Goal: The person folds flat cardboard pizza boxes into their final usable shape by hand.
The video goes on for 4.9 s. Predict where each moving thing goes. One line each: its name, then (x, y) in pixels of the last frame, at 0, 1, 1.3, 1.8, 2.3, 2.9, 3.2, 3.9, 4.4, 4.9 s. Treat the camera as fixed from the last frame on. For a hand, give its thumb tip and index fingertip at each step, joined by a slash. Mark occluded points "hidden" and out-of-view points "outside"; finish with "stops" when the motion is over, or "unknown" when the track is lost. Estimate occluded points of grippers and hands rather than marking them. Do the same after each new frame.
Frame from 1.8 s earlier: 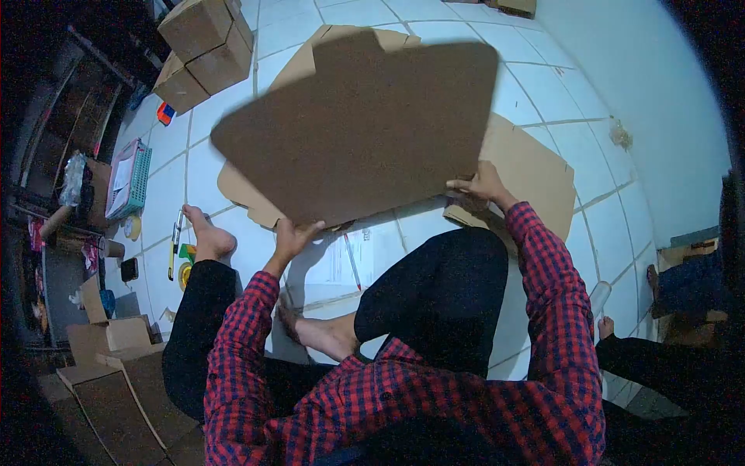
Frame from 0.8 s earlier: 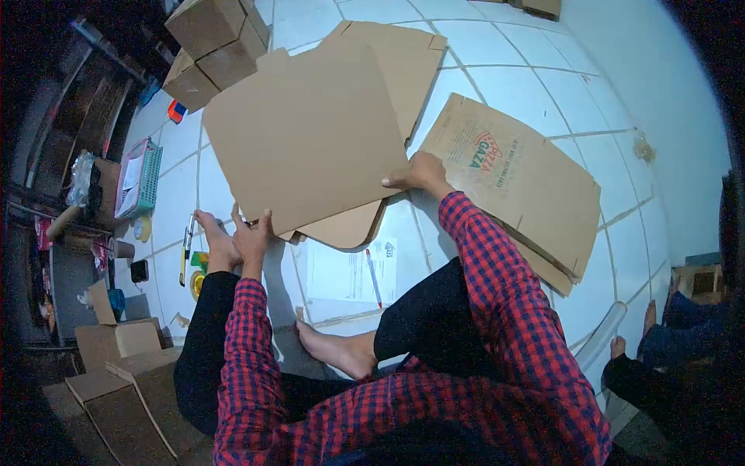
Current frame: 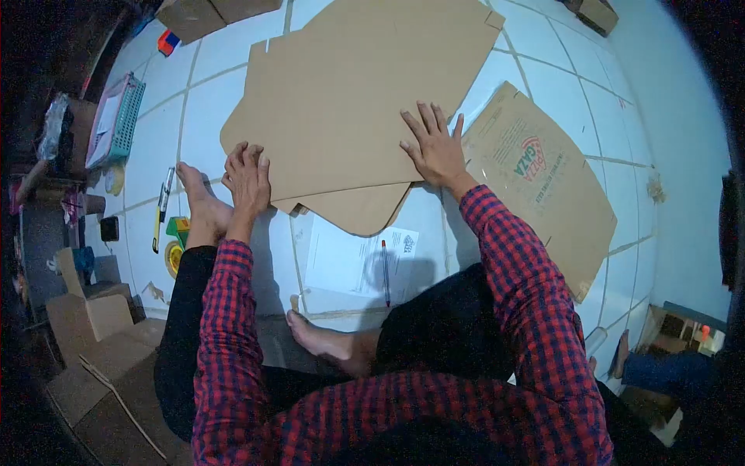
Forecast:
plain brown cardboard pizza box blank: (349, 111) (391, 152) (451, 147) (491, 306) (566, 277) (560, 169) (580, 236) (594, 298) (609, 306) (583, 253)
left hand: (266, 162)/(257, 148) (368, 284)/(367, 262) (365, 325)/(371, 272) (264, 370)/(246, 308) (308, 300)/(278, 249) (416, 359)/(425, 265) (479, 321)/(462, 276) (414, 305)/(425, 279) (374, 300)/(387, 272) (406, 239)/(412, 220)
right hand: (405, 143)/(408, 111) (482, 207)/(476, 193) (550, 223)/(539, 200) (570, 261)/(546, 232) (598, 283)/(583, 250) (592, 251)/(584, 237) (583, 293)/(585, 281) (588, 385)/(601, 359) (598, 403)/(611, 385) (598, 347)/(594, 336)

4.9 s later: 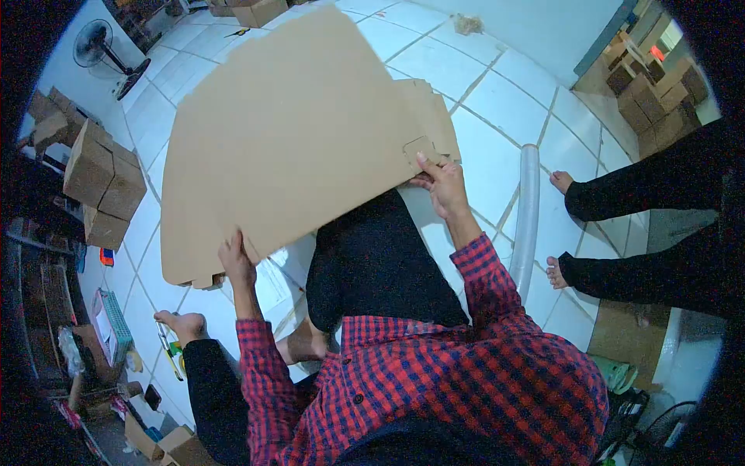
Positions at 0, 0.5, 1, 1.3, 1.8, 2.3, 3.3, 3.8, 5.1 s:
plain brown cardboard pizza box blank: (297, 140) (369, 117) (362, 114) (357, 121) (354, 113) (300, 122) stops
plain brown cardboard pizza box blank: (186, 239) (186, 239) (186, 239) (186, 239) (186, 239) (158, 199) (163, 294) (187, 337) (131, 211)
left hand: (240, 239)/(236, 228) (303, 144)/(288, 155) (309, 137)/(294, 128) (327, 145)/(315, 125) (251, 172)/(240, 167) (246, 242)/(223, 237) (116, 359)/(99, 353) (216, 317)/(207, 303) (165, 285)/(157, 299)
right hand: (421, 154)/(413, 154) (436, 151)/(435, 160) (424, 135)/(438, 123) (400, 137)/(402, 116) (398, 134)/(399, 112) (247, 209)/(245, 194) (230, 160)/(225, 152) (317, 219)/(301, 207) (228, 188)/(237, 182)

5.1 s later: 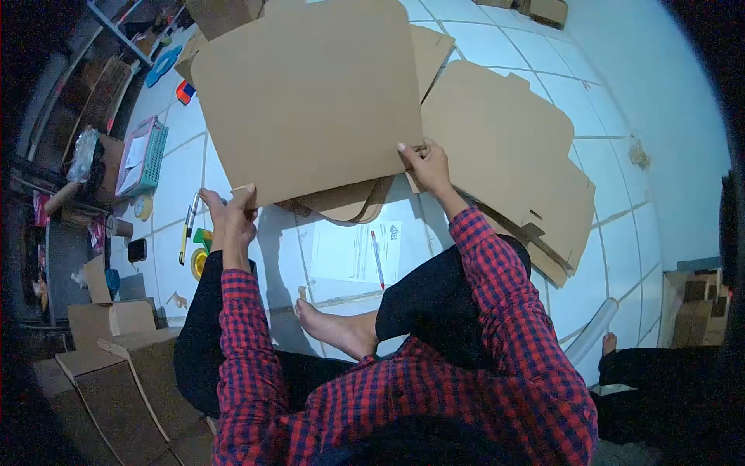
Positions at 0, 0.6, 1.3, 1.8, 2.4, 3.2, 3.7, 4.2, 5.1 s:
plain brown cardboard pizza box blank: (498, 137) (498, 137) (498, 137) (498, 137) hidden hidden (509, 124) (359, 73) (550, 183)
plain brown cardboard pizza box blank: (309, 103) (299, 137) (297, 148) (285, 112) (496, 124) (488, 139) (489, 111) (346, 63) (535, 182)
left hand: (247, 185)/(223, 188) (245, 219)/(248, 221) (249, 228)/(251, 230) (223, 207)/(230, 200) (420, 135)/(412, 124) (434, 143)/(419, 142) (430, 142)/(420, 131) (306, 146)/(294, 135) (490, 144)/(467, 143)
right hand: (400, 148)/(407, 145) (424, 199)/(392, 154) (378, 174)/(381, 164) (393, 172)/(402, 144) (527, 227)/(541, 215) (546, 201)/(546, 200) (542, 206)/(548, 197) (439, 150)/(444, 131) (563, 259)/(571, 249)

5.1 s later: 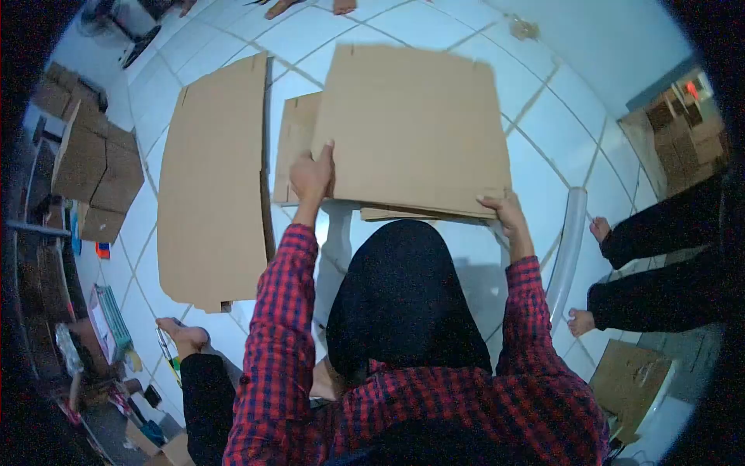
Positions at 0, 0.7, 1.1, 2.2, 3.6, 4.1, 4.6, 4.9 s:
plain brown cardboard pizza box blank: (413, 132) (421, 137) (423, 134) (437, 75) (573, 196) (589, 220) (580, 223) (587, 223)
plain brown cardboard pizza box blank: (413, 132) (420, 137) (422, 135) (436, 75) (571, 196) (588, 220) (579, 223) (586, 223)
plastic-wrapped bundle of printed pizza boxes: (297, 140) (297, 140) (297, 140) (297, 140) (297, 140) (454, 143) (457, 142) (452, 138)
left hand: (322, 142)/(306, 154) (378, 153)/(359, 125) (375, 152)/(354, 118) (355, 110)/(327, 106) (508, 201)/(516, 189) (498, 208)/(499, 195) (506, 192)/(504, 184) (503, 186)/(501, 176)
right hand: (478, 199)/(484, 180) (479, 191)/(501, 175) (474, 193)/(503, 176) (507, 156)/(510, 146) (602, 271)/(596, 263) (600, 286)/(599, 280) (585, 286)/(582, 276) (596, 277)/(595, 269)

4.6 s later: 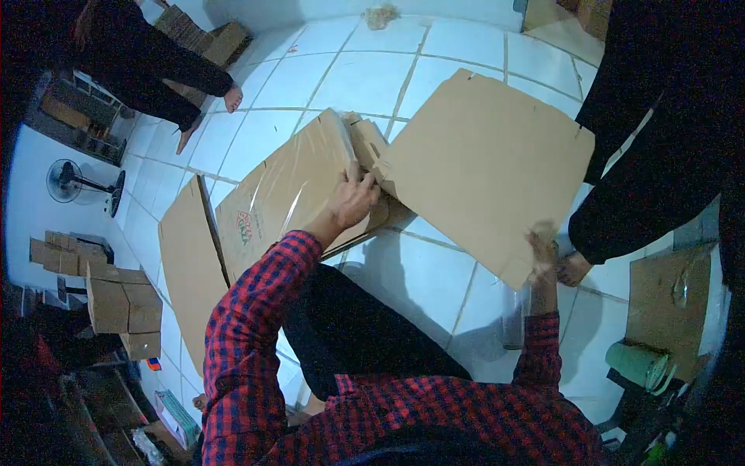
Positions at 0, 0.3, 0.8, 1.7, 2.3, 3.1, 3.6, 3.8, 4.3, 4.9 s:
plain brown cardboard pizza box blank: (489, 172) (486, 170) (473, 173) (427, 174) (407, 158) stops
plain brown cardboard pizza box blank: (489, 172) (486, 170) (473, 173) (427, 174) (407, 158) stops
plain brown cardboard pizza box blank: (190, 262) (190, 262) (190, 262) (190, 262) (190, 262) (198, 314) (208, 344) (223, 353) (246, 303) (269, 309)
plastic-wrapped bundle of printed pizza boxes: (291, 192) (286, 191) (283, 187) (293, 198) (277, 208) stops
left hand: (371, 198)/(368, 191) (362, 196)/(357, 188) (357, 199)/(355, 190) (375, 216)/(378, 204) (223, 318)/(214, 316) (204, 364)/(203, 371) (192, 412)/(175, 393) (204, 383)/(193, 371) (232, 354)/(225, 347) (192, 354)/(186, 345)
right hand: (529, 236)/(526, 226) (525, 223)/(526, 213) (517, 229)/(514, 219) (424, 228)/(430, 221) (435, 242)/(459, 225) (239, 313)/(243, 304) (234, 306)/(238, 310) (251, 311)/(253, 318) (283, 241)/(272, 225) (265, 203)/(256, 170)

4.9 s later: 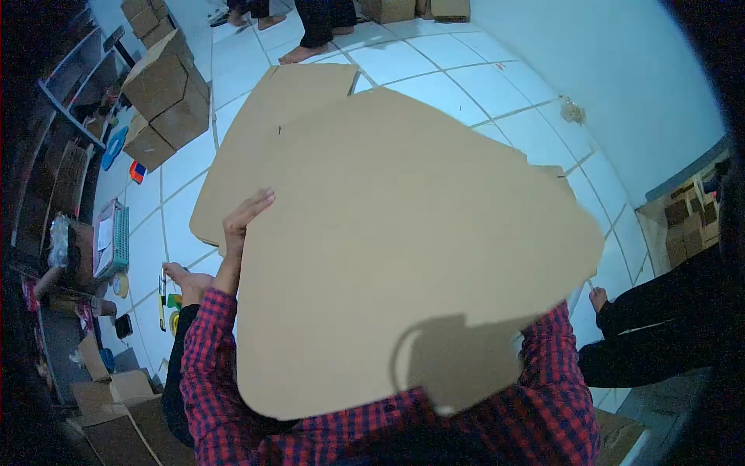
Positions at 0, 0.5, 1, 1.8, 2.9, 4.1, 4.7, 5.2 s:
plain brown cardboard pizza box blank: (402, 245) (376, 256) (345, 176) (361, 137) (408, 166) (479, 172) (553, 258) (573, 279)
left hand: (270, 215)/(273, 199) (293, 262)/(300, 247) (306, 248)/(302, 240) (297, 196)/(285, 195) (347, 195)/(347, 203) (388, 164)/(382, 162) (529, 188)/(512, 192) (514, 239)/(525, 235)
right hand: (482, 169)/(498, 142) (453, 221)/(442, 212) (434, 214)/(434, 199) (421, 195)/(423, 186) (428, 191)/(436, 164) (512, 268)/(511, 261) (517, 326)/(519, 322) (545, 338)/(545, 335)

